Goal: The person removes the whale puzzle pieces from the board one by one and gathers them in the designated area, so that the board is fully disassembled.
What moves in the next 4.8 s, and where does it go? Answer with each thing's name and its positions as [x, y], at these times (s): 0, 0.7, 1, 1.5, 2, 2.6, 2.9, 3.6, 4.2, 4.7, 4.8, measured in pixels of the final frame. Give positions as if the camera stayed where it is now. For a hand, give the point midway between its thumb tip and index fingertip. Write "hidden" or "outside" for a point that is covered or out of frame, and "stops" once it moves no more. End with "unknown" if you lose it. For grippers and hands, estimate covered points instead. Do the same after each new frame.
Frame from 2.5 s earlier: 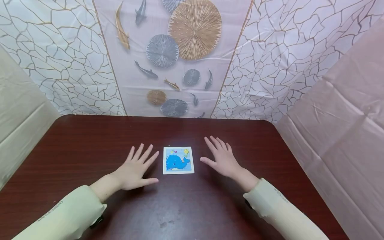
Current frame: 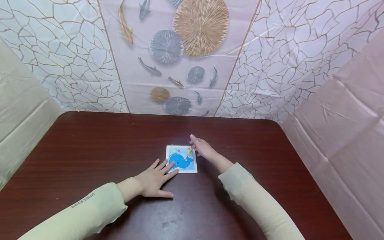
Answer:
puzzle piece with yellow sun: [189, 151] [189, 151] [189, 151] [189, 151] [189, 151] [189, 151] [190, 151] [197, 149] [213, 149] [229, 149] [231, 150]
right hand: [193, 139] [194, 139] [194, 138] [194, 139] [193, 145] [193, 148] [192, 148] [201, 145] [218, 145] [233, 146] [235, 147]

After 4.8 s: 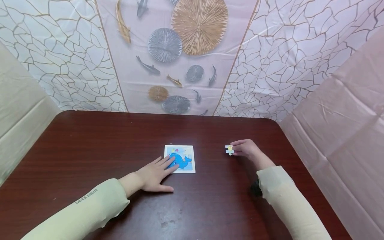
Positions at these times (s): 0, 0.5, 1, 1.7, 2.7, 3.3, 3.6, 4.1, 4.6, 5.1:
puzzle piece with pink spout: [179, 151] [179, 151] [179, 151] [179, 151] [179, 151] [179, 150] [179, 149] [181, 148] [190, 147] [206, 146]
right hand: [234, 146] [236, 148] [232, 145] [197, 142] [188, 145] [186, 147] [186, 147] [188, 146] [198, 144] [213, 143]

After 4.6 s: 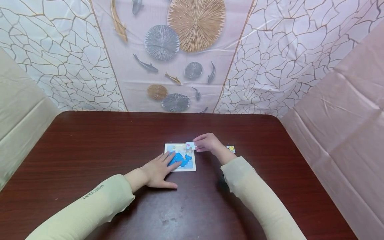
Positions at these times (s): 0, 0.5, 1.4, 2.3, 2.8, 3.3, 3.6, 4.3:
puzzle piece with pink spout: [190, 145] [206, 144] [217, 147] stops
right hand: [197, 142] [213, 141] [224, 144] [223, 140] [202, 139] [184, 142] [180, 143] [178, 143]

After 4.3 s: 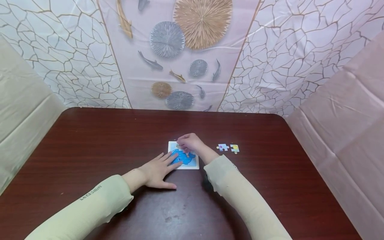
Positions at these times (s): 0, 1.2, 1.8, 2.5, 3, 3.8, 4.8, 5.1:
pale blue corner puzzle piece: [174, 147] [174, 146] [182, 142] [197, 142] [205, 143] [211, 145] [210, 146] hidden
right hand: [182, 141] [180, 143] [188, 139] [203, 139] [211, 139] [217, 142] [211, 140] [205, 143]

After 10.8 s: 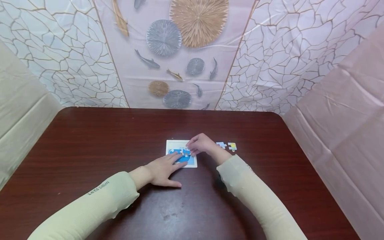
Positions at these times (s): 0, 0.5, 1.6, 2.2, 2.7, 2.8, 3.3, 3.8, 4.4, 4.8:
puzzle piece with whale tail: [187, 152] [195, 150] [229, 151] [236, 156] stops
right hand: [191, 147] [201, 146] [235, 148] [241, 152] [239, 153] [240, 152] [233, 146] [210, 141] [192, 143] [187, 144]

